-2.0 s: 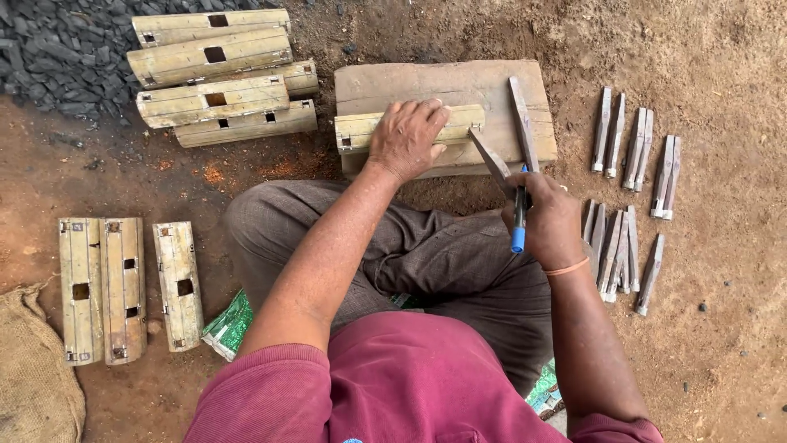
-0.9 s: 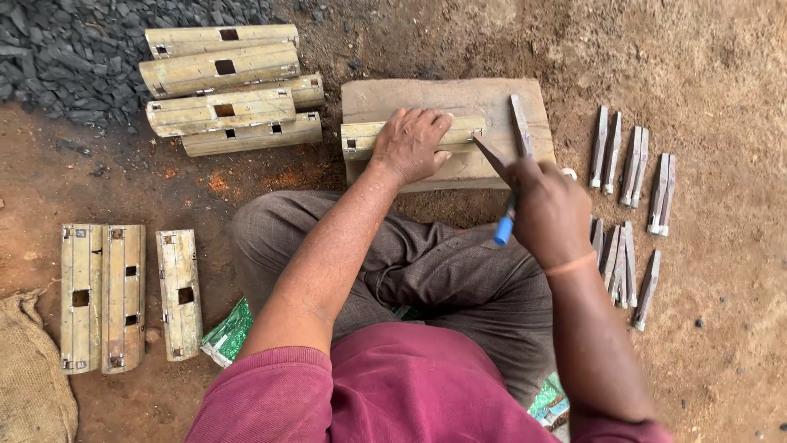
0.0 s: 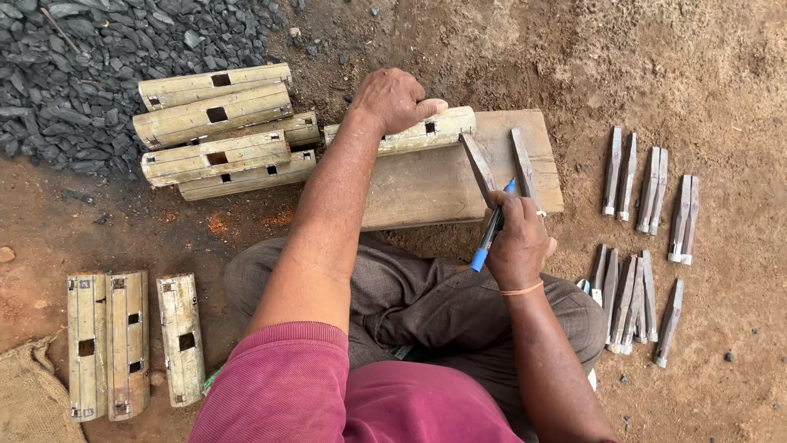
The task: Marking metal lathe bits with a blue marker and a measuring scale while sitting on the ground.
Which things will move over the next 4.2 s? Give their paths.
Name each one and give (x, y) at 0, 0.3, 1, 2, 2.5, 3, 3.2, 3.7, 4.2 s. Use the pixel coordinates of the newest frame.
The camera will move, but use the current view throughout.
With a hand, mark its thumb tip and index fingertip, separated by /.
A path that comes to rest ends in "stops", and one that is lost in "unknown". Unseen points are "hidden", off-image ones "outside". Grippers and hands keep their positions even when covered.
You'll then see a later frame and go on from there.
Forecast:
bamboo tube with square holes: (403, 134) (403, 134) (402, 136) (419, 149) (436, 148) (445, 147) stops
blue marker pen: (492, 228) (484, 217) (550, 189) (543, 230) (536, 232) (431, 273) (426, 265) (390, 246) (422, 270)
tapered metal lathe bit: (482, 172) (481, 168) (526, 172) (527, 191) (529, 190) (403, 226) (397, 221) (384, 208) (387, 223)
left hand: (444, 104)/(406, 120) (443, 108)/(412, 116) (440, 111)/(404, 115) (376, 193)/(367, 142) (391, 192)/(381, 138) (400, 192)/(391, 138) stops
right hand: (489, 212)/(494, 195) (493, 201)/(487, 184) (542, 174)/(553, 162) (532, 210)/(540, 203) (524, 220)/(534, 205) (423, 261)/(422, 246) (420, 250)/(416, 236) (404, 229)/(395, 216) (414, 249)/(407, 242)

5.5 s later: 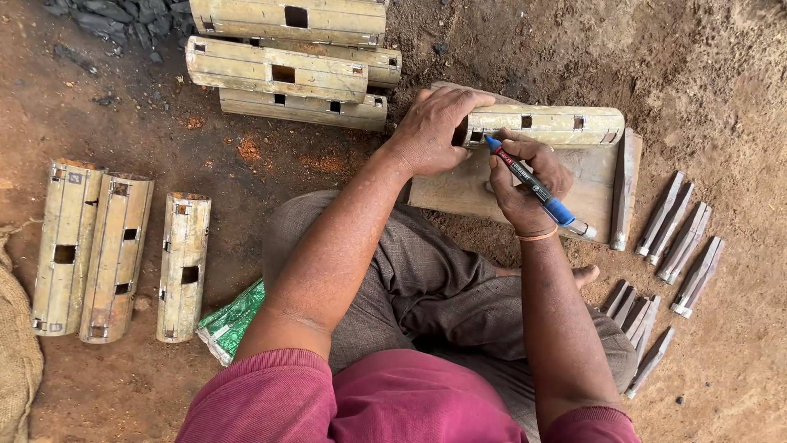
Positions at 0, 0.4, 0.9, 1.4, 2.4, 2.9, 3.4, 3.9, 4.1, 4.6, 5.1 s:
bamboo tube with square holes: (542, 126) (541, 123) (542, 124) (542, 124) (544, 123) (542, 124) (541, 124) (543, 123) (546, 120) (542, 115) (528, 77)
blue marker pen: (530, 181) (529, 177) (530, 177) (528, 178) (532, 175) (528, 179) (528, 176) (538, 185) (584, 211) (551, 215) (542, 222)
tapered metal lathe bit: (550, 214) (550, 214) (550, 214) (550, 214) (550, 214) (550, 214) (550, 214) (550, 214) (550, 214) (567, 203) (597, 232)
left hand: (468, 155)/(490, 98) (466, 153)/(490, 97) (466, 154)/(490, 98) (467, 155)/(491, 98) (467, 155)/(492, 97) (466, 155)/(490, 98) (467, 158)/(490, 100) (468, 153)/(493, 95) (467, 145)/(495, 88) (470, 139)/(493, 82) (464, 121)/(478, 56)
right hand: (493, 156)/(508, 148) (493, 152)/(507, 145) (495, 152)/(506, 144) (492, 157)/(506, 149) (498, 150)/(508, 141) (492, 156)/(504, 150) (496, 150)/(506, 143) (504, 154)/(511, 153) (564, 178)/(576, 164) (556, 200)/(550, 184) (539, 227)/(555, 200)

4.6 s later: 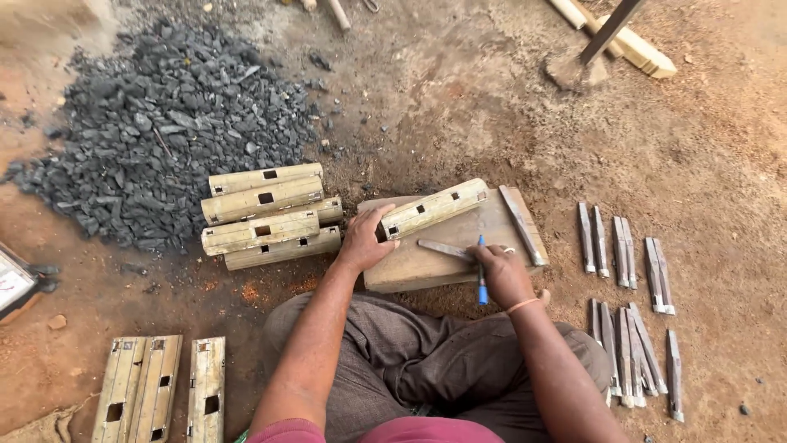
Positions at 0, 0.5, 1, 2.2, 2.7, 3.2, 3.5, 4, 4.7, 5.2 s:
bamboo tube with square holes: (433, 209) (411, 193) (411, 195) (416, 203) (415, 199) stops
blue marker pen: (481, 271) (471, 277) (527, 302) (455, 271) (452, 273) (450, 279) (440, 278) (422, 278) (404, 273) (400, 275)
tapered metal lathe bit: (455, 252) (476, 260) (535, 284) (417, 237) (423, 234) (412, 240) (406, 234) (412, 229) (389, 214) (385, 217)
left hand: (396, 244)/(391, 205) (387, 236)/(372, 195) (384, 239)/(371, 200) (378, 240)/(374, 205) (380, 238)/(371, 204) (377, 238)/(365, 204) (379, 237)/(368, 204) (385, 231)/(367, 204) (383, 236)/(357, 204) (385, 237)/(362, 207)
right hand: (477, 258)/(467, 249) (472, 282)/(469, 257) (505, 290)/(513, 268) (435, 257)/(440, 242) (437, 263)/(439, 250) (437, 268)/(436, 255) (424, 264)/(426, 254) (428, 272)/(413, 250) (400, 266)/(392, 249) (396, 270)/(390, 251)

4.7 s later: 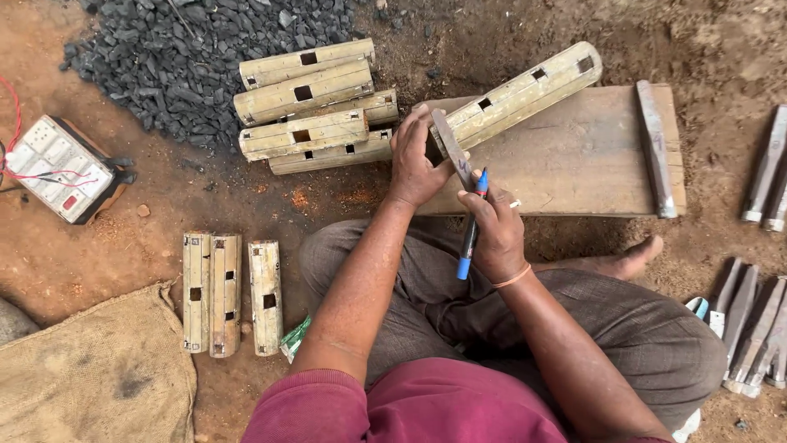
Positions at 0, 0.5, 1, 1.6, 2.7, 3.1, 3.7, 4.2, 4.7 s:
bamboo tube with square holes: (515, 100) (514, 105) (514, 101) (514, 106) (523, 141) (523, 149) (526, 147) (516, 141) (519, 151)
blue marker pen: (473, 225) (469, 226) (470, 225) (472, 227) (578, 288) (529, 297) (474, 275) (510, 265) (616, 189)
tapered metal lathe bit: (457, 158) (451, 161) (452, 160) (453, 161) (545, 223) (488, 240) (462, 226) (475, 216) (629, 126)
left hand: (464, 159)/(434, 113) (465, 163)/(440, 119) (465, 161)/(439, 117) (466, 163)/(437, 119) (480, 170)/(451, 122) (475, 192)/(461, 154) (472, 192)/(465, 158) (463, 181)/(450, 143) (461, 193)/(451, 148)
right hand: (472, 213)/(463, 193) (467, 214)/(460, 195) (464, 213)/(459, 195) (465, 213)/(462, 197) (553, 263)/(567, 248) (507, 285)/(512, 258) (485, 266)/(469, 236) (493, 251)/(493, 223) (635, 173)/(624, 157)

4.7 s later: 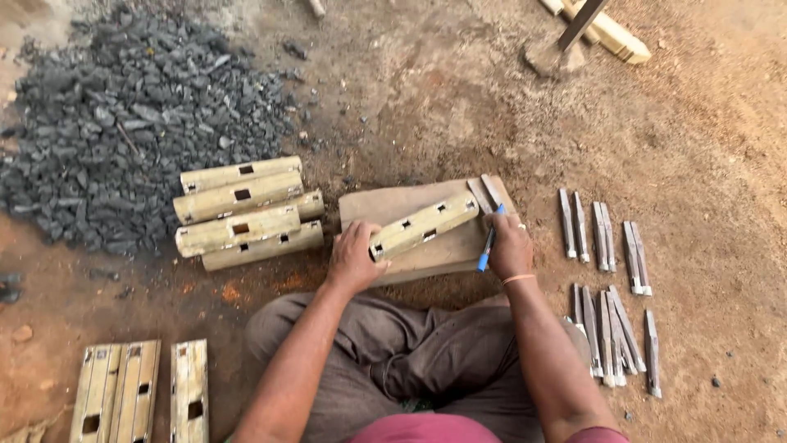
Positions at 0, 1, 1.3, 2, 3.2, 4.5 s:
blue marker pen: (489, 241) (432, 257) (425, 252) (424, 246) (424, 248) hidden
tapered metal lathe bit: (483, 203) (477, 219) stops
left hand: (388, 265)/(376, 229) (392, 256)/(387, 220) (395, 254)/(386, 219) (393, 255)/(388, 219) (394, 256)/(389, 219) (389, 247)/(381, 211)
right hand: (497, 230)/(487, 220) (399, 250)/(406, 242) (393, 246)/(398, 237) (391, 244)/(398, 234) (392, 245)/(396, 239) (572, 367)/(568, 283)

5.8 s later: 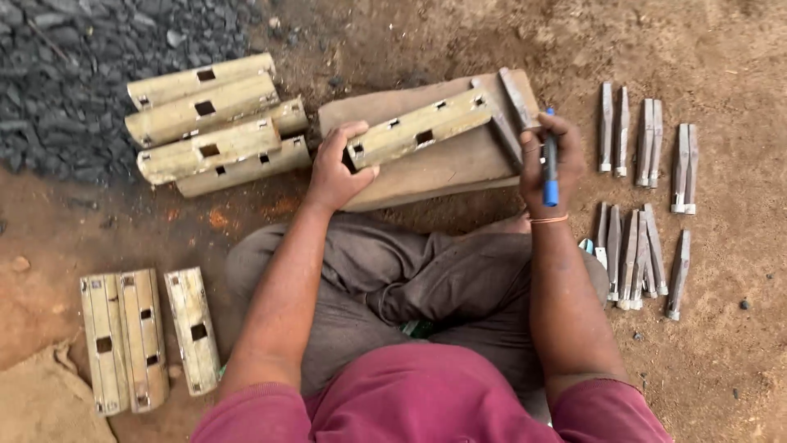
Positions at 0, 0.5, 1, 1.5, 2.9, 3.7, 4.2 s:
bamboo tube with square holes: (418, 129) (412, 120) (409, 119) (407, 123) (390, 124) (408, 124) (404, 119)
blue marker pen: (550, 158) (573, 154) (554, 154) (544, 167) (528, 163) (561, 162) (546, 156)
left hand: (375, 166)/(362, 127) (370, 158)/(355, 122) (371, 159)/(353, 120) (367, 163)/(352, 123) (356, 163)/(336, 129) (365, 165)/(348, 127) (368, 163)/(348, 124)
right hand: (525, 134)/(541, 121) (552, 133)/(561, 122) (531, 152)/(540, 126) (523, 161)/(527, 139) (510, 153)/(532, 132) (528, 148)/(539, 133) (517, 155)/(527, 132)

